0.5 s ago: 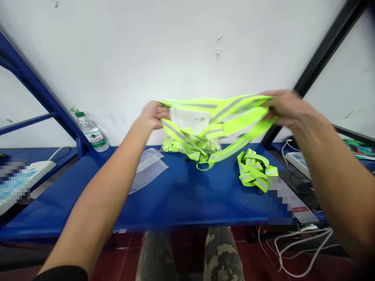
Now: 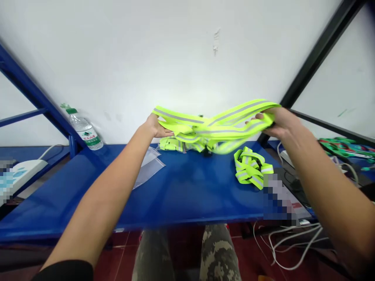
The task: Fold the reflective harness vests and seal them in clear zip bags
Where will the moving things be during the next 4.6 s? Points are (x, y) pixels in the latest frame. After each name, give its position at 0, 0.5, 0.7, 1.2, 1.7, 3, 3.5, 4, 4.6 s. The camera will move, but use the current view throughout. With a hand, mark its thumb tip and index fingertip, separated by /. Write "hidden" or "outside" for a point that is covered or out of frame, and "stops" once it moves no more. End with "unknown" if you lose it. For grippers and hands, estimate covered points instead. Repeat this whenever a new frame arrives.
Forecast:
neon reflective harness vest with black buckle: (210, 129) (206, 141) (197, 141) (192, 144) (196, 141) (205, 147) (210, 131) (202, 155) (202, 162)
left hand: (165, 111)/(167, 115) (164, 116)/(164, 108) (194, 103)/(197, 97) (184, 99)/(187, 95) (170, 114)/(167, 109) (169, 142)/(170, 137) (191, 120)/(180, 108) (175, 160)/(172, 147) (171, 177)/(183, 169)
right hand: (260, 112)/(263, 107) (247, 138)/(251, 132) (208, 133)/(206, 130) (195, 150)/(194, 148) (212, 98)/(216, 105) (243, 100)/(245, 107) (245, 91)/(243, 101) (221, 145)/(219, 153) (219, 176)/(208, 165)

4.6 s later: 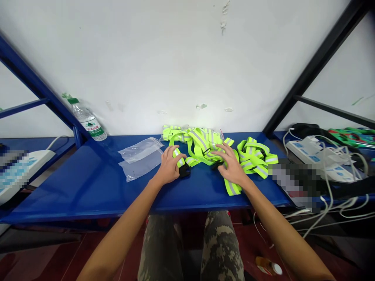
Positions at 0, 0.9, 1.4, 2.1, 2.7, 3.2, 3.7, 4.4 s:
left hand: (174, 167)/(185, 159) (181, 154)/(183, 164) (180, 155)/(183, 152) (183, 164)/(190, 153) (191, 164)/(189, 155) (193, 164)/(189, 171) (192, 165)/(187, 173) (194, 163)/(187, 165)
right hand: (221, 166)/(211, 155) (213, 158)/(213, 151) (212, 151)/(212, 150) (209, 156)/(209, 150) (209, 155)/(209, 149) (208, 156)/(209, 152) (206, 161)/(206, 156) (209, 172)/(203, 158)

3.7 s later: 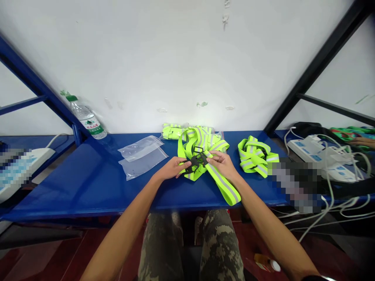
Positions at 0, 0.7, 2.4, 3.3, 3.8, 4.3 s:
neon reflective harness vest with black buckle: (204, 156) (205, 157) (217, 81) (204, 77) (201, 51) (198, 164)
left hand: (192, 163)/(188, 172) (195, 162)/(187, 163) (136, 13)/(135, 17) (137, 36)/(121, 39) (125, 39)/(100, 30) (176, 198)/(173, 168)
right hand: (207, 159)/(206, 154) (209, 170)/(204, 157) unknown

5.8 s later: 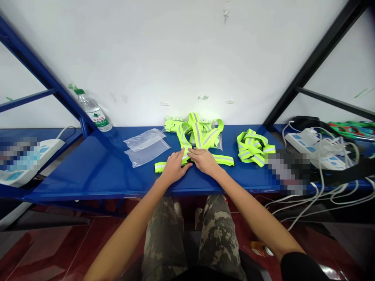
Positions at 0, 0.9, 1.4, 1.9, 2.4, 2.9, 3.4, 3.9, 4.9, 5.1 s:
left hand: (191, 163)/(187, 149) (195, 151)/(189, 133) (202, 156)/(203, 147) (201, 164)/(202, 154) (198, 162)/(202, 155) (202, 165)/(205, 158) (201, 164)/(202, 160) (201, 163)/(192, 162) (198, 166)/(195, 165) (198, 169)/(197, 164)
right hand: (192, 158)/(187, 154) (190, 164)/(187, 160) (202, 161)/(198, 161) (204, 163)/(200, 160) (222, 162)/(222, 155) (224, 151)/(226, 141) (202, 161)/(196, 152) (199, 162)/(192, 158) (203, 165)/(202, 163) (202, 169)/(202, 163)

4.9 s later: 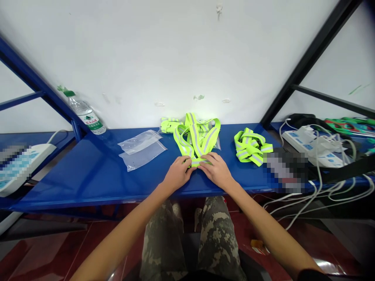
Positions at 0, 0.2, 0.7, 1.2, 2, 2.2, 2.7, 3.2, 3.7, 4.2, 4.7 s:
neon reflective harness vest with black buckle: (196, 142) (197, 142) (197, 144) (197, 145) (202, 146) (203, 147) (203, 145) (200, 147) stops
left hand: (195, 168)/(192, 167) (195, 171)/(194, 166) (193, 171)/(195, 166) (196, 175)/(202, 162) (197, 163)/(197, 167) (198, 162)/(198, 163) (199, 161)/(199, 159) (197, 176)/(191, 168) (196, 167)/(194, 168) (200, 160)/(197, 165) (194, 158)/(185, 147)
right hand: (200, 167)/(199, 164) (199, 171)/(199, 164) (201, 176)/(199, 165) (201, 174)/(197, 166) (204, 163)/(203, 168) (204, 162)/(204, 169) (202, 176)/(201, 163) (198, 171)/(198, 168) (204, 164)/(204, 163) (211, 158)/(212, 157) (209, 154)/(213, 147)

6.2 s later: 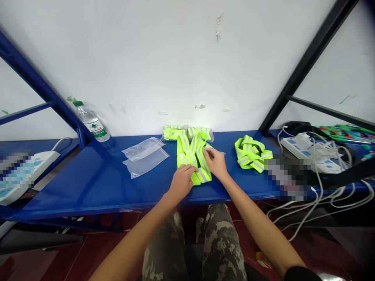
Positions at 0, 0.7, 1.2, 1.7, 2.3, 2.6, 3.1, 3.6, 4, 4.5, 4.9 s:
neon reflective harness vest with black buckle: (193, 158) (196, 159) (199, 162) (201, 158) (200, 158) (199, 160) (199, 155) stops
folded neon vest in clear zip bag: (209, 153) (206, 148) (194, 128) stops
left hand: (186, 177)/(198, 173) (207, 186)/(204, 174) (208, 186)/(205, 175) (210, 178)/(209, 169) (209, 179)/(203, 167) (205, 181)/(198, 170) (201, 165)/(195, 164) (200, 154)/(196, 158) (198, 155)/(194, 155) (194, 156)/(190, 158) (195, 158)/(195, 157)
right hand: (204, 152)/(202, 152) (212, 153)/(206, 146) (203, 132)/(200, 129) (207, 174)/(204, 166) (205, 175)/(201, 168) (205, 177)/(202, 167) (204, 171)/(203, 167) (204, 158)/(206, 163) (202, 158)/(201, 159) (194, 175)/(195, 159) (196, 165)/(199, 164)

